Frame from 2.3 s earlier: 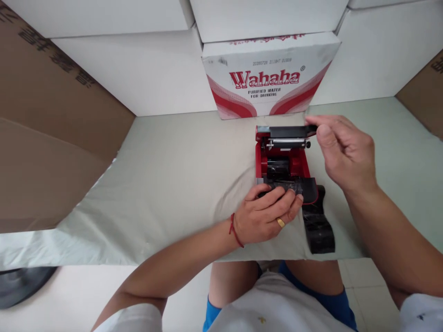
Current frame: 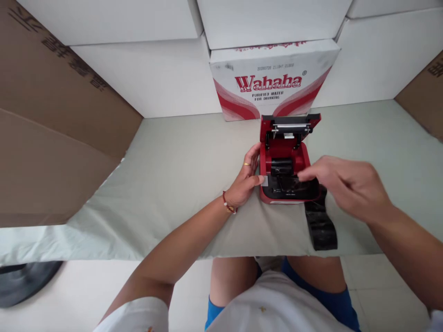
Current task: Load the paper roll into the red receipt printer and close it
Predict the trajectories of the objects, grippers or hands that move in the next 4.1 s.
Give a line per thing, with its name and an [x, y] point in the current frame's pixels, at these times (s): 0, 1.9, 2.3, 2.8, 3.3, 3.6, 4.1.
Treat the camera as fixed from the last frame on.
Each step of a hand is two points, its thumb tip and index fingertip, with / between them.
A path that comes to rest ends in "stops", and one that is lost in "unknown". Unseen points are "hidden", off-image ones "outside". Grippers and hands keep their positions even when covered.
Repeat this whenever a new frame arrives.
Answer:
thicker black paper roll: [319, 214] [337, 185] [283, 170] [278, 169] [282, 169] [290, 185] [290, 185]
left hand: [265, 178]/[261, 145] [263, 166]/[263, 147] [264, 165]/[265, 146] [278, 203]/[285, 190] [280, 204]/[290, 199] [277, 203]/[293, 201] [254, 180]/[263, 159]
right hand: [307, 175]/[295, 180] [328, 180]/[313, 169] [288, 164]/[284, 160] [285, 154]/[283, 159] [313, 133]/[297, 131] [313, 173]/[293, 168] [314, 173]/[293, 169]

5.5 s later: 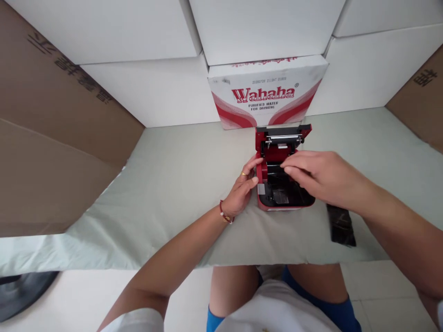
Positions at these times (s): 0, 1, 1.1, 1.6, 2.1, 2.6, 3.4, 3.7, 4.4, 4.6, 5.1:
thicker black paper roll: [278, 175] [333, 204] [319, 213] [315, 230] stops
thinner black paper roll: [340, 219] [340, 219] [340, 219] [340, 199] [324, 203] [277, 173] [279, 175] [285, 192] stops
left hand: [258, 181]/[263, 159] [258, 176]/[264, 160] [258, 176]/[263, 160] [258, 175]/[262, 160] [254, 176]/[253, 157] [280, 213]/[294, 198] [294, 220]/[309, 217] [293, 224]/[307, 219] [295, 228]/[302, 226] [261, 196]/[251, 167] [262, 189]/[250, 147]
right hand: [288, 168]/[281, 176] [325, 199]/[327, 192] [312, 204]/[310, 200] [338, 193]/[330, 187] [332, 190]/[334, 179] [282, 168]/[279, 167] [305, 139]/[292, 131] [311, 177]/[291, 170] [304, 195]/[290, 183] [306, 215]/[290, 205] [299, 211]/[290, 203]

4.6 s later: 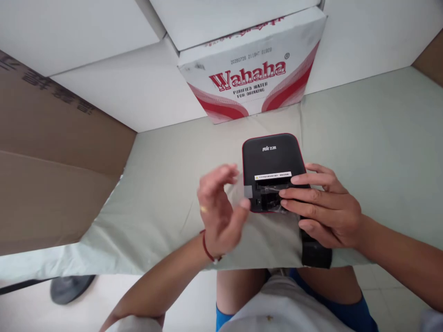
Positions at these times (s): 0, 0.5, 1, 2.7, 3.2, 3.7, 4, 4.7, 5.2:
thicker black paper roll: [316, 251] [316, 251] [316, 251] [319, 211] [286, 171] [271, 167] [260, 175] [272, 192] [272, 192]
left hand: [246, 202]/[224, 172] [249, 193]/[235, 143] [254, 192]/[235, 146] [246, 172]/[247, 159] [241, 173]/[242, 162] [267, 229]/[270, 202] [273, 221]/[278, 204] [266, 214]/[280, 206] [227, 190]/[238, 169]
right hand: [300, 223]/[282, 210] [295, 214]/[283, 206] [293, 213]/[277, 208] [316, 199]/[310, 193] [287, 162]/[279, 152] [273, 161]/[273, 158] [269, 151]/[270, 151] [298, 172]/[279, 166] [295, 179]/[282, 178]

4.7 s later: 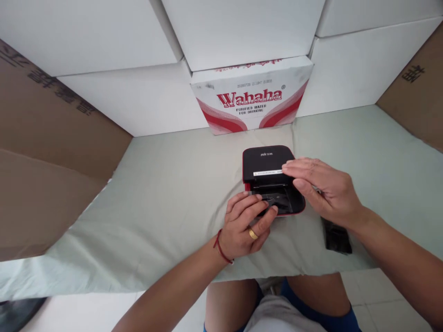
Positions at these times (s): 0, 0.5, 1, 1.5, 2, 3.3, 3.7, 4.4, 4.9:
thicker black paper roll: [273, 196] [273, 196] [273, 196] [273, 196] [273, 196] [328, 213] [308, 231] stops
thinner black paper roll: [336, 229] [336, 229] [336, 229] [336, 229] [336, 229] [336, 229] [336, 229] [288, 195] [268, 179]
left hand: [264, 219]/[277, 212] [229, 196]/[240, 177] [253, 197]/[236, 149] [252, 193]/[241, 152] [249, 178]/[249, 158] [251, 177]/[251, 158] [247, 174]/[250, 158] [231, 193]/[235, 172] [266, 211]/[264, 192]
right hand: [294, 181]/[278, 175] [290, 187]/[279, 186] [298, 218]/[282, 209] [293, 215]/[280, 208] [275, 167]/[269, 170] [327, 213]/[322, 206] [338, 191]/[330, 187] [290, 194]/[282, 188] [270, 171]/[267, 173]

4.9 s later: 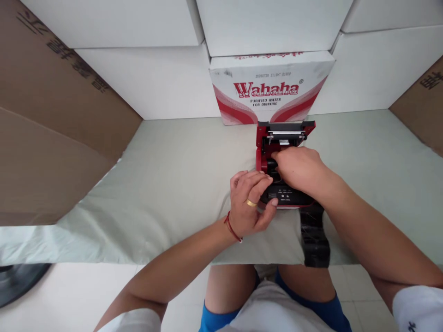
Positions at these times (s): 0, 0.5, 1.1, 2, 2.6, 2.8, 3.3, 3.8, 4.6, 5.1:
thicker black paper roll: [314, 226] [314, 226] [314, 226] [314, 226] [314, 226] [314, 226] [314, 226] [314, 226] [290, 189] [278, 171]
thinner black paper roll: [277, 172] [277, 171] [283, 190] [283, 188] [283, 188] [283, 188] [277, 171] [359, 197] [349, 213] [349, 213]
left hand: [275, 201]/[277, 181] [284, 213]/[291, 202] [285, 211]/[303, 209] [257, 184]/[246, 147] [265, 186]/[249, 145] [262, 181]/[251, 146] [260, 170]/[256, 153] [260, 170]/[257, 154] [251, 167]/[252, 157] [278, 219]/[280, 187]
right hand: [279, 165]/[275, 166] [319, 128]/[310, 124] [311, 167]/[288, 166] [307, 211]/[286, 203] [301, 208]/[287, 203] [304, 199]/[293, 204] [275, 168]/[273, 166] [353, 194]/[354, 181] unknown

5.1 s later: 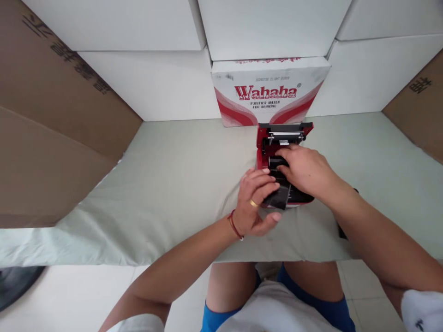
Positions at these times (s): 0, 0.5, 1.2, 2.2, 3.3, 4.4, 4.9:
red receipt printer with black lid: [284, 166] [284, 166] [282, 169] [278, 175] [282, 166] stops
thicker black paper roll: [279, 170] [281, 166] [284, 167] [284, 167] [280, 167] [320, 210] [317, 216]
thinner black paper roll: [346, 212] [346, 212] [346, 212] [346, 212] [346, 212] [346, 212] [354, 199]
left hand: [280, 216]/[282, 185] [283, 209]/[302, 199] [291, 206]/[301, 204] [261, 167]/[255, 142] [261, 169]/[261, 150] stops
right hand: [282, 165]/[276, 159] [279, 167]/[271, 161] [309, 136]/[296, 129] [299, 189]/[289, 176] [292, 168]/[282, 173] [325, 203]/[324, 198] [342, 192]/[336, 186]

